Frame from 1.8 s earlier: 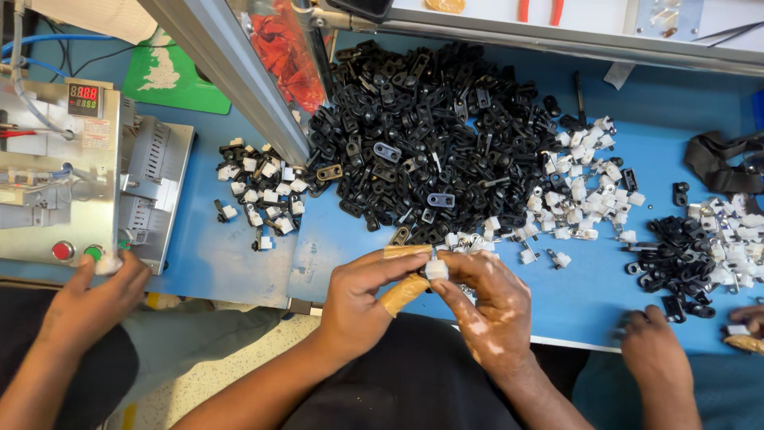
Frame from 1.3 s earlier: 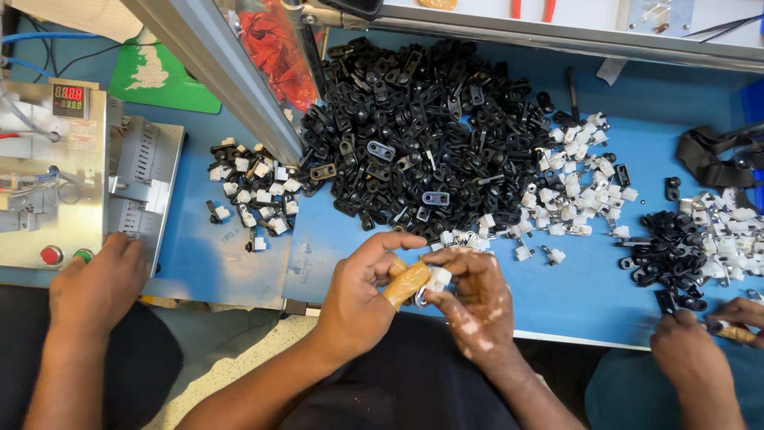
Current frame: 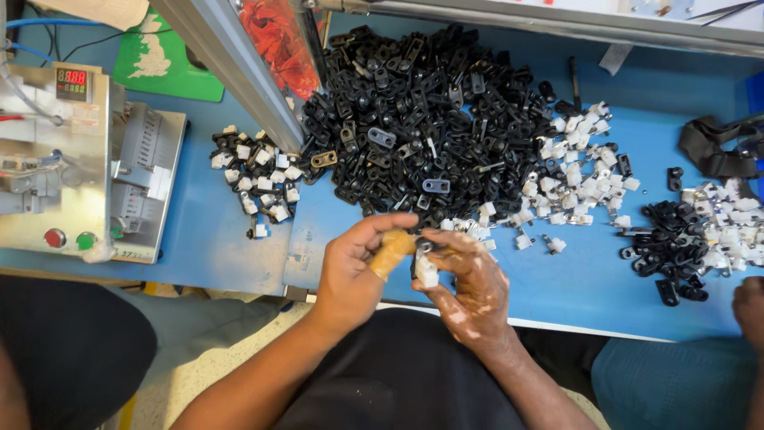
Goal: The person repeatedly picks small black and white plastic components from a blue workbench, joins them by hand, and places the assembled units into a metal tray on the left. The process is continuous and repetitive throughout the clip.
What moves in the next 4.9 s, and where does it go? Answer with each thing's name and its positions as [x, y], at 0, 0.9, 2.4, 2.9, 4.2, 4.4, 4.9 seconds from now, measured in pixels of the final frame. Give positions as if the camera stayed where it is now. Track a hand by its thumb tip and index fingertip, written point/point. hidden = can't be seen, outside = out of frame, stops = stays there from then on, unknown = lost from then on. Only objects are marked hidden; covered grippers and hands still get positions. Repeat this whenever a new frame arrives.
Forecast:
white plastic clip: [426, 272] hidden [222, 243] [222, 243] [222, 243] [222, 243] hidden
black plastic link: [421, 252] hidden [213, 247] [213, 247] [213, 247] [213, 247] hidden
white plastic clip: hidden hidden [425, 260] [425, 250] [440, 263] [443, 262] [468, 284]
black plastic link: hidden hidden [410, 251] [414, 254] [426, 265] [426, 262] [450, 275]
left hand: [404, 246]/[412, 218] [288, 206]/[277, 196] [407, 243]/[421, 254] [402, 246]/[414, 220] [415, 266]/[416, 239] [411, 256]/[412, 239] [438, 274]/[434, 245]
right hand: [414, 279]/[433, 260] [432, 268]/[412, 243] [435, 264]/[431, 250] [435, 256]/[433, 236] [436, 278]/[446, 256] [437, 272]/[451, 250] [440, 284]/[454, 273]

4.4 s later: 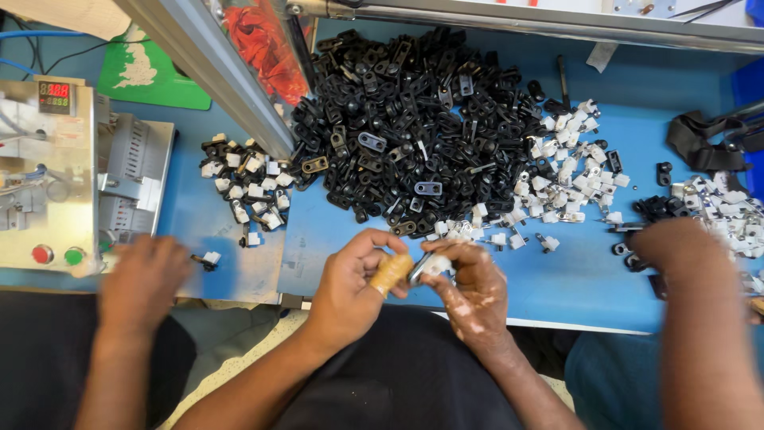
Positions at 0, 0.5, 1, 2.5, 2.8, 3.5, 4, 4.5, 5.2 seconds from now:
white plastic clip: [437, 265] [463, 287] [426, 293] [189, 135] stops
black plastic link: [419, 268] [444, 282] [421, 281] [186, 143] stops
white plastic clip: hidden hidden hidden [453, 267] [439, 313] [446, 255] [435, 261] [430, 262] [445, 270]
black plastic link: hidden hidden hidden hidden [393, 289] [417, 266] [425, 278] [421, 274] [430, 272]
left hand: [404, 261]/[405, 244] [431, 278]/[427, 249] [419, 263]/[416, 248] [389, 239]/[396, 222] [388, 298]/[401, 276] [409, 251]/[423, 250] [417, 268]/[425, 248] [408, 272]/[418, 243] [412, 265]/[428, 252]
right hand: [431, 276]/[443, 254] [434, 289]/[447, 278] [429, 300]/[436, 278] [457, 275]/[452, 260] [447, 329]/[443, 314] [449, 268]/[453, 241] [434, 268]/[439, 253] [430, 274]/[436, 247] [440, 281]/[456, 256]

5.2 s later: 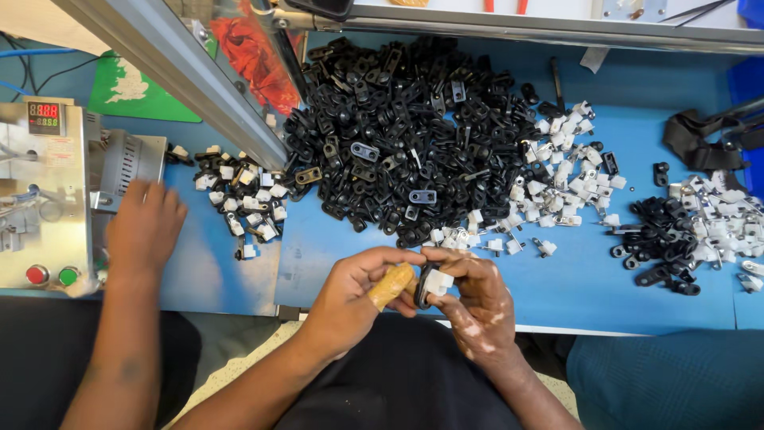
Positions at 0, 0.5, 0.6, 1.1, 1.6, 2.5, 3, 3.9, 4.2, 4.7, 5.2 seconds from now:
white plastic clip: [438, 283] [453, 265] [464, 265] [460, 278] [432, 299] [411, 287] hidden hidden hidden hidden hidden
black plastic link: [424, 285] [436, 265] [440, 267] [433, 270] [422, 283] [413, 267] hidden hidden hidden hidden hidden
left hand: [405, 279]/[421, 265] [419, 278]/[412, 262] [413, 272]/[414, 255] [434, 279]/[424, 254] [412, 279]/[410, 257] [399, 268]/[406, 254] [332, 229]/[329, 209] [408, 255]/[421, 277] [414, 262]/[428, 277] [410, 277]/[414, 242] [418, 275]/[421, 259]
right hand: [434, 294]/[450, 269] [442, 281]/[458, 253] [447, 273]/[465, 251] [440, 280]/[445, 267] [416, 303]/[426, 282] [395, 315]/[423, 267] [442, 310]/[436, 293] [439, 282]/[447, 264] [439, 283]/[435, 268] [433, 282]/[438, 260] [434, 283]/[454, 263]

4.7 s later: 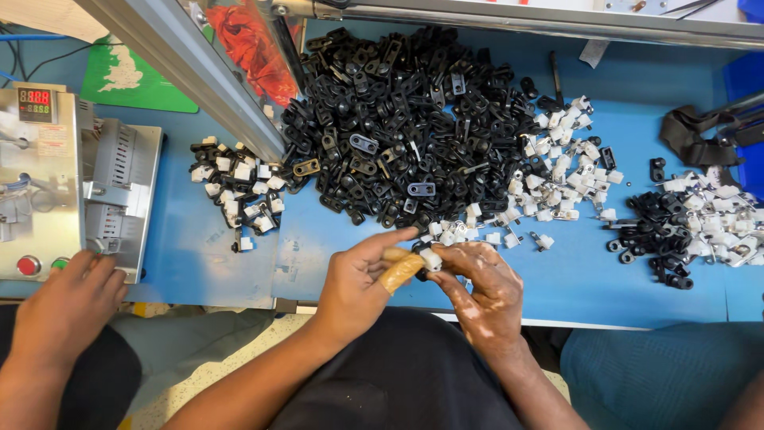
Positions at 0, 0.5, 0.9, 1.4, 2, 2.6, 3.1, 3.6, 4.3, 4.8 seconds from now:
white plastic clip: [431, 258] [440, 262] [456, 267] [459, 266] [430, 290] [429, 294] [312, 254] [187, 213] stops
black plastic link: [421, 259] [427, 272] [438, 271] [437, 264] [421, 264] [427, 278] [315, 249] [195, 218] stops
white plastic clip: hidden hidden hidden hidden hidden hidden hidden [448, 269] [441, 252] [428, 278]
black plastic link: hidden hidden hidden hidden hidden hidden hidden [362, 216] [404, 266] [408, 273]
left hand: [409, 268]/[413, 234] [418, 266]/[421, 250] [421, 266]/[423, 245] [423, 269]/[427, 245] [420, 278]/[413, 236] [405, 277]/[415, 266] [259, 203]/[249, 189] [378, 231]/[363, 210] [393, 254]/[410, 248] [404, 260]/[416, 272]
right hand: [432, 273]/[438, 251] [434, 275]/[453, 255] [443, 279]/[464, 253] [432, 270]/[443, 258] [412, 307]/[430, 275] [404, 317]/[437, 285] [444, 287]/[456, 262] [465, 279]/[445, 257] [445, 273]/[445, 245] [438, 282]/[435, 268]

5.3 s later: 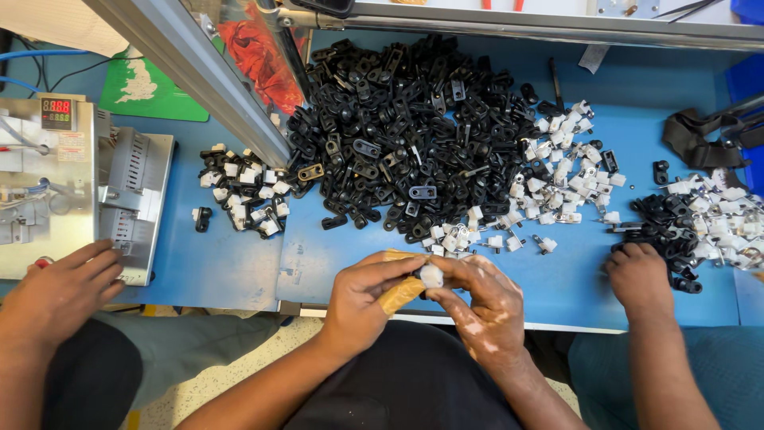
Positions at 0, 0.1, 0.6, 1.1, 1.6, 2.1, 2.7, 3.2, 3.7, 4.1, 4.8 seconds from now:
white plastic clip: [431, 276] [435, 277] [446, 269] [459, 274] [450, 259] [427, 288] [430, 297] [373, 254] hidden hidden hidden
black plastic link: [420, 277] [423, 272] [433, 269] [442, 272] [433, 244] [423, 266] [435, 276] [361, 250] hidden hidden hidden
black plastic link: hidden hidden hidden hidden hidden hidden hidden hidden [335, 222] [365, 232] [386, 268]
left hand: [415, 290]/[419, 256] [411, 283]/[418, 247] [418, 280]/[424, 248] [428, 274]/[426, 255] [429, 271]/[422, 238] [424, 268]/[420, 243] [414, 276]/[424, 261] [361, 258]/[361, 239] [330, 239]/[328, 219] [357, 235]/[359, 229] [377, 258]/[384, 249]
right hand: [428, 293]/[436, 260] [428, 292]/[439, 261] [438, 280]/[456, 258] [445, 286]/[466, 256] [439, 276]/[444, 248] [408, 299]/[434, 272] [402, 318]/[446, 283] [401, 300]/[421, 253] [474, 288]/[495, 263] [499, 260]/[503, 257] [420, 291]/[416, 278]

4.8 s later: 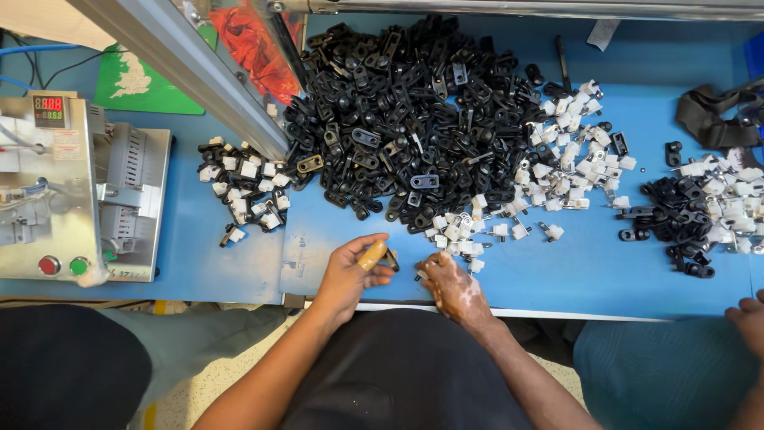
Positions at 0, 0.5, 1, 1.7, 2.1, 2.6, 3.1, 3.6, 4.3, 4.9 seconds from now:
white plastic clip: [424, 275] [424, 263] [417, 257] [424, 256] [438, 266] [448, 251] [417, 273] [412, 291] hidden hidden
black plastic link: [389, 259] [390, 261] [400, 251] [417, 258] [425, 263] [418, 250] [410, 247] [413, 274] hidden hidden
left hand: [380, 250]/[387, 241] [383, 262]/[396, 248] [395, 244]/[408, 260] [404, 257]/[410, 232] [419, 284]/[415, 252] [397, 251]/[397, 231] [409, 254]/[395, 218] [387, 257]/[395, 238] [265, 191]/[239, 180] [278, 186]/[271, 172]
right hand: [424, 281]/[420, 268] [431, 266]/[423, 254] [422, 263]/[420, 250] [424, 268]/[436, 250] [431, 278]/[448, 253] [429, 253]/[443, 241] [411, 282]/[417, 256] [392, 305]/[428, 277] [468, 282]/[493, 259] [465, 283]/[485, 261]

